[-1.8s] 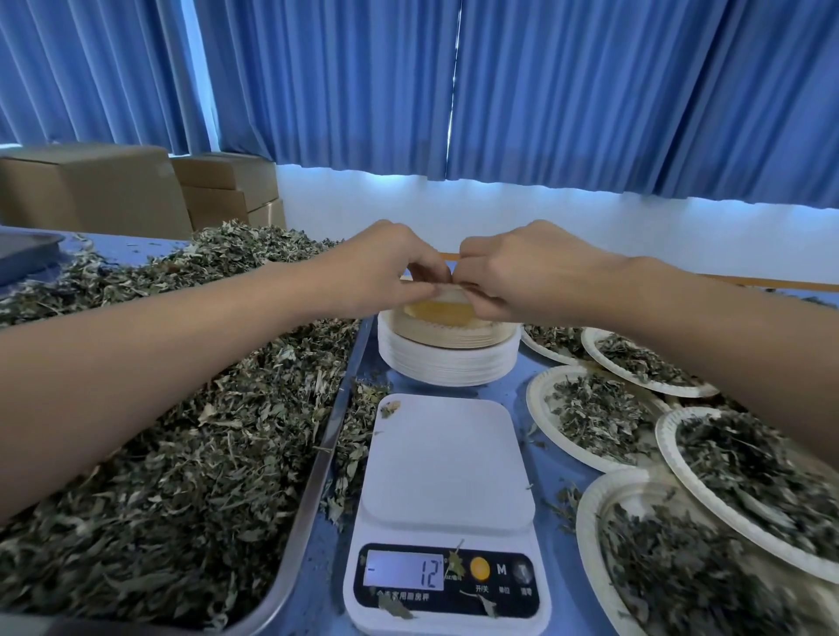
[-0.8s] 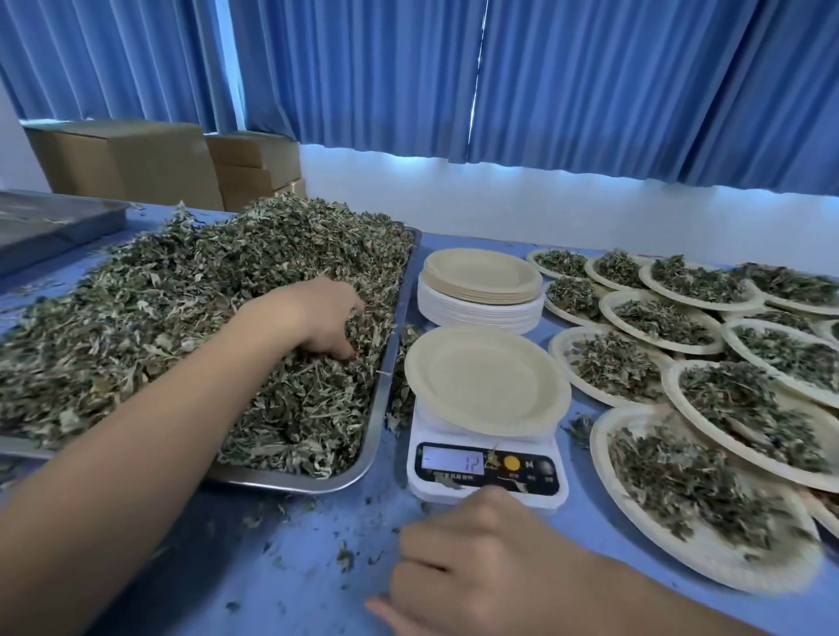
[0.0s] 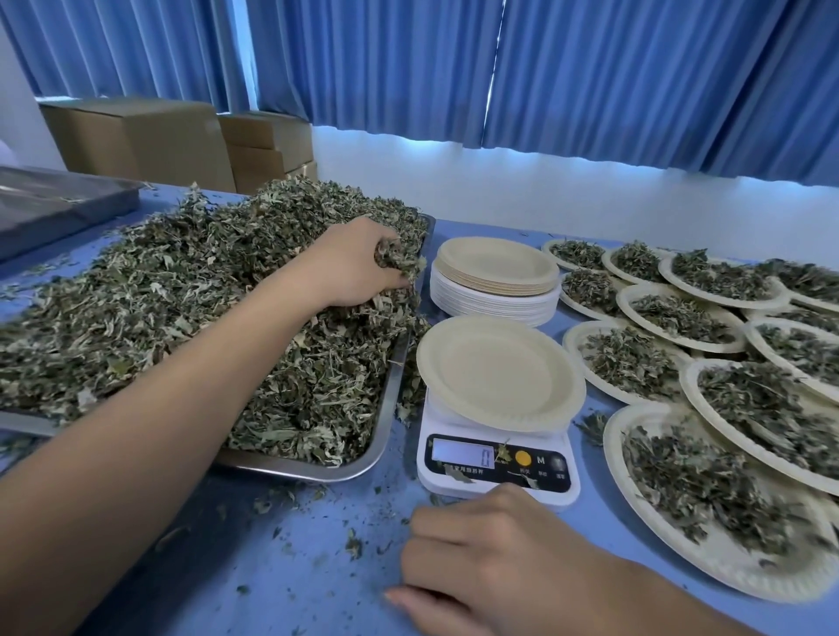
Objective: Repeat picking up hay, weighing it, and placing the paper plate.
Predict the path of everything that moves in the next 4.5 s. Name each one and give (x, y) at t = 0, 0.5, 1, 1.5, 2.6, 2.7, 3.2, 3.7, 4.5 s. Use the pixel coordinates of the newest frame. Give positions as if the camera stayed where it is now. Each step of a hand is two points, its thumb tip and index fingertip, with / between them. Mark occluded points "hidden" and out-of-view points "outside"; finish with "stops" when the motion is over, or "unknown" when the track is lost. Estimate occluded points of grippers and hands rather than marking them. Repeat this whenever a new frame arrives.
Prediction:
beige paper plate: (501, 372) (501, 372) (501, 372) (501, 372) (501, 372) (501, 372) (500, 376) (633, 294) outside
handful of dried hay leaves: (395, 256) (376, 247) (395, 239) (489, 364) (489, 364) (489, 364) (493, 366) (629, 287) outside
left hand: (410, 277)/(394, 233) (378, 266)/(382, 230) (391, 258)/(394, 229) (524, 356)/(509, 316) (382, 337)/(383, 320) (392, 309)/(392, 304) (465, 355)/(455, 318) (651, 255)/(603, 242) (822, 247)/outside
right hand: (389, 559)/(433, 576) (388, 557)/(431, 577) (388, 557)/(431, 573) (387, 561)/(428, 574) (390, 571)/(429, 577) (395, 558)/(441, 572) (570, 358)/(595, 363) (716, 299)/(717, 301) outside

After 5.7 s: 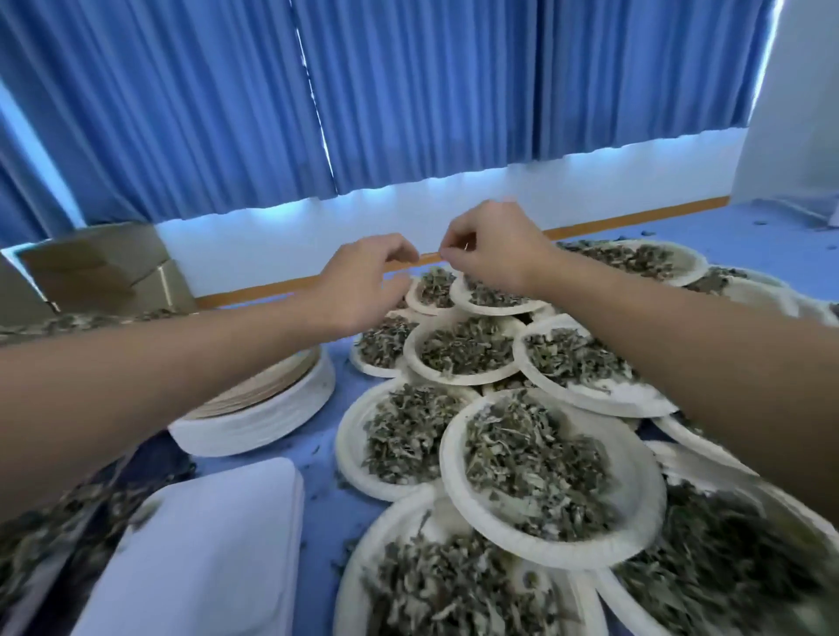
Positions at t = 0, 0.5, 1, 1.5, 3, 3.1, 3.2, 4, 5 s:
beige paper plate: (252, 380) (234, 355) (239, 355) (235, 359) (243, 353) (241, 355) (236, 358) (220, 355) (196, 382)
left hand: (403, 274)/(415, 261) (206, 409)/(223, 412) (203, 402)/(223, 389) (202, 400)/(218, 393) (214, 401)/(231, 399) (208, 397)/(227, 393) (203, 399)/(225, 392) (185, 383)/(208, 381) (148, 434)/(171, 426)
right hand: (456, 252)/(449, 262) (232, 387)/(253, 395) (233, 390)/(238, 396) (227, 393)/(234, 394) (272, 362)/(256, 376) (243, 375)/(250, 380) (216, 389)/(247, 389) (167, 386)/(198, 386) (159, 430)/(180, 425)

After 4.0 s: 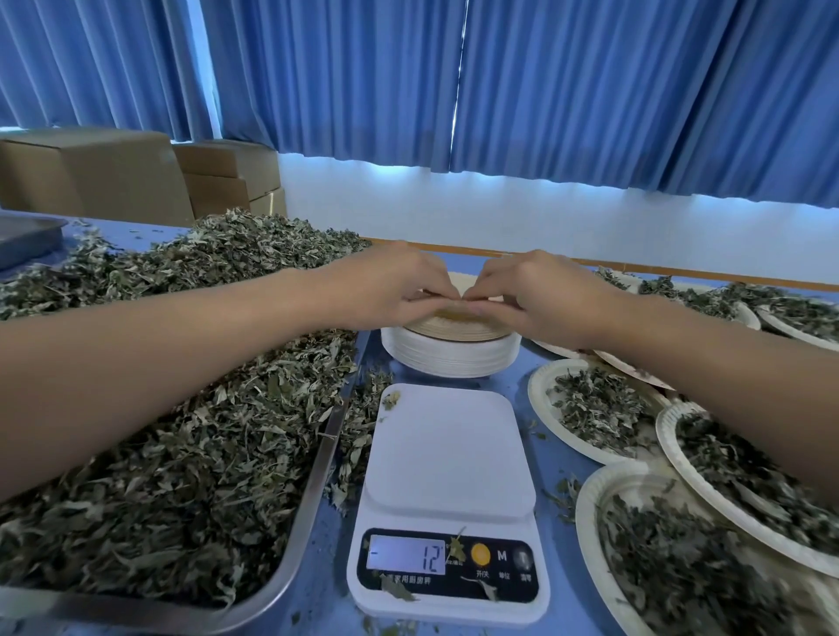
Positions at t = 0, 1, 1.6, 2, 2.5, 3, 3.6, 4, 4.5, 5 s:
beige paper plate: (459, 290) (457, 307) (458, 430) (447, 442) stops
handful of dried hay leaves: hidden hidden hidden (332, 370) (322, 370) (302, 321) (435, 428) stops
left hand: (452, 304)/(456, 309) (445, 336)/(453, 336) (452, 481)/(451, 458) (329, 392)/(321, 358) (306, 401)/(335, 343) (293, 343)/(277, 321) (421, 364)/(401, 340) (344, 404)/(379, 361) (356, 376)/(356, 376) (333, 386)/(364, 346)
right hand: (458, 302)/(453, 310) (466, 336)/(459, 337) (479, 514)/(470, 484) outside outside outside outside outside outside outside

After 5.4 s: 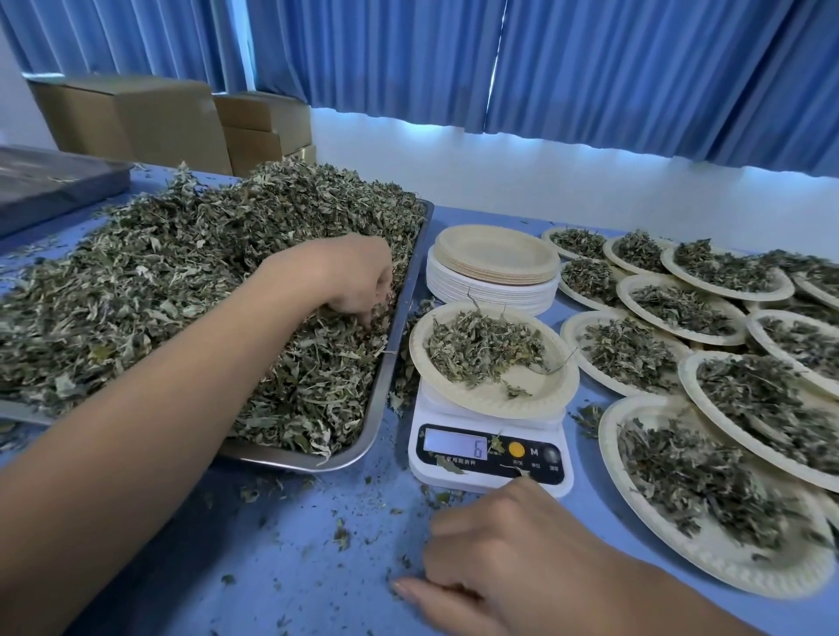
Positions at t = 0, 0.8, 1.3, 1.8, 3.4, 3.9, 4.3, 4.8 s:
small sprig of dried hay: hidden (399, 251) (486, 262) hidden hidden hidden hidden hidden
pinch of dried hay leaves: hidden hidden hidden hidden (383, 321) (397, 268) (479, 288) hidden
left hand: (365, 310)/(367, 309) (376, 265)/(395, 266) (482, 284)/(478, 261) (370, 322)/(371, 300) (372, 337)/(387, 309) (375, 279)/(400, 257) (477, 298)/(481, 273) (381, 320)/(392, 300)

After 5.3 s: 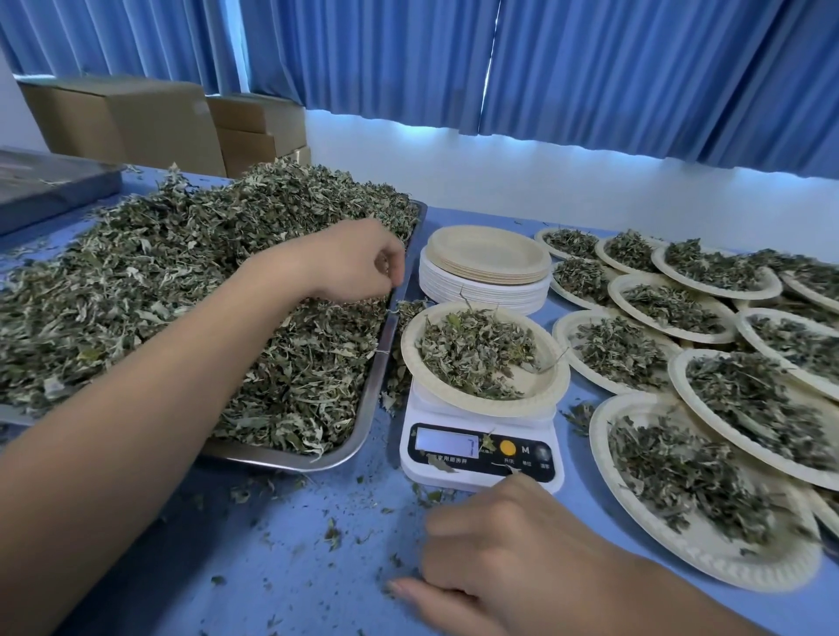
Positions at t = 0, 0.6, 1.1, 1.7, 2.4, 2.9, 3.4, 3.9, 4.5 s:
beige paper plate: (485, 359) (485, 361) (658, 322) (799, 255) (767, 267) (776, 256) stops
handful of dried hay leaves: (476, 350) (477, 352) (648, 310) (793, 247) (763, 260) (768, 249) stops
left hand: (383, 283)/(399, 287) (437, 330)/(440, 312) (595, 290)/(579, 281) (733, 230)/(715, 231) (716, 243)/(708, 232) (696, 221)/(691, 220) (526, 222)/(531, 232) (458, 270)/(472, 261) (467, 267)/(471, 273)
right hand: (394, 562)/(471, 587) (553, 353)/(577, 358) (715, 327)/(730, 325) outside (816, 271)/(838, 276) outside (558, 236)/(544, 245) (494, 264)/(499, 276) (496, 263)/(507, 272)

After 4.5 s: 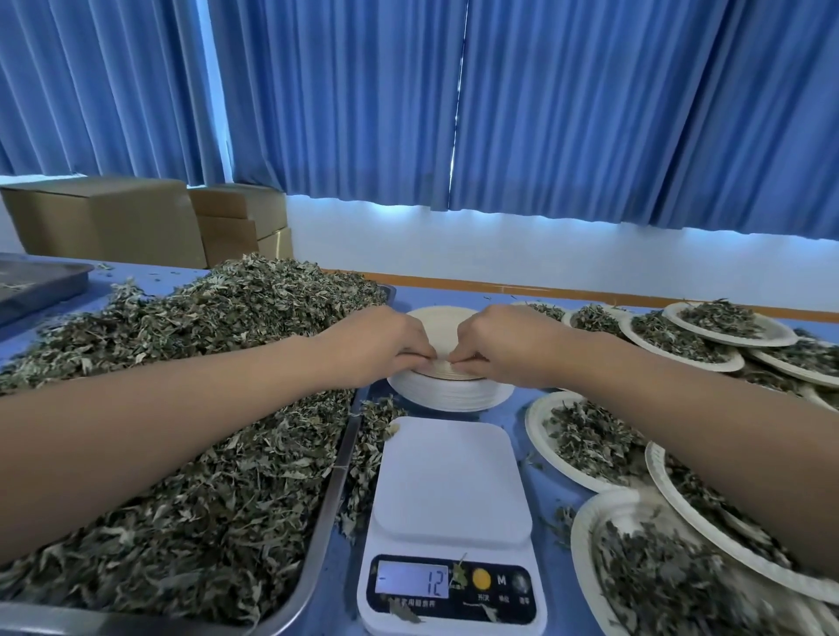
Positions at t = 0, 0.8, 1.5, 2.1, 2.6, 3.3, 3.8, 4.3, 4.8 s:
beige paper plate: (443, 332) (443, 329) (443, 339) (445, 333) (450, 305) (444, 481) stops
handful of dried hay leaves: hidden hidden hidden hidden hidden hidden (334, 430) (332, 370) (419, 408)
left hand: (429, 362)/(435, 365) (427, 332)/(430, 334) (424, 351)/(433, 350) (431, 345)/(438, 340) (441, 315)/(429, 320) (394, 382)/(395, 390) (322, 459)/(328, 428) (336, 399)/(340, 364) (443, 395)/(431, 380)
right hand: (458, 355)/(470, 361) (449, 329)/(465, 336) (455, 352)/(459, 362) (463, 338)/(473, 342) (483, 316)/(467, 312) (419, 625)/(447, 612) outside outside outside

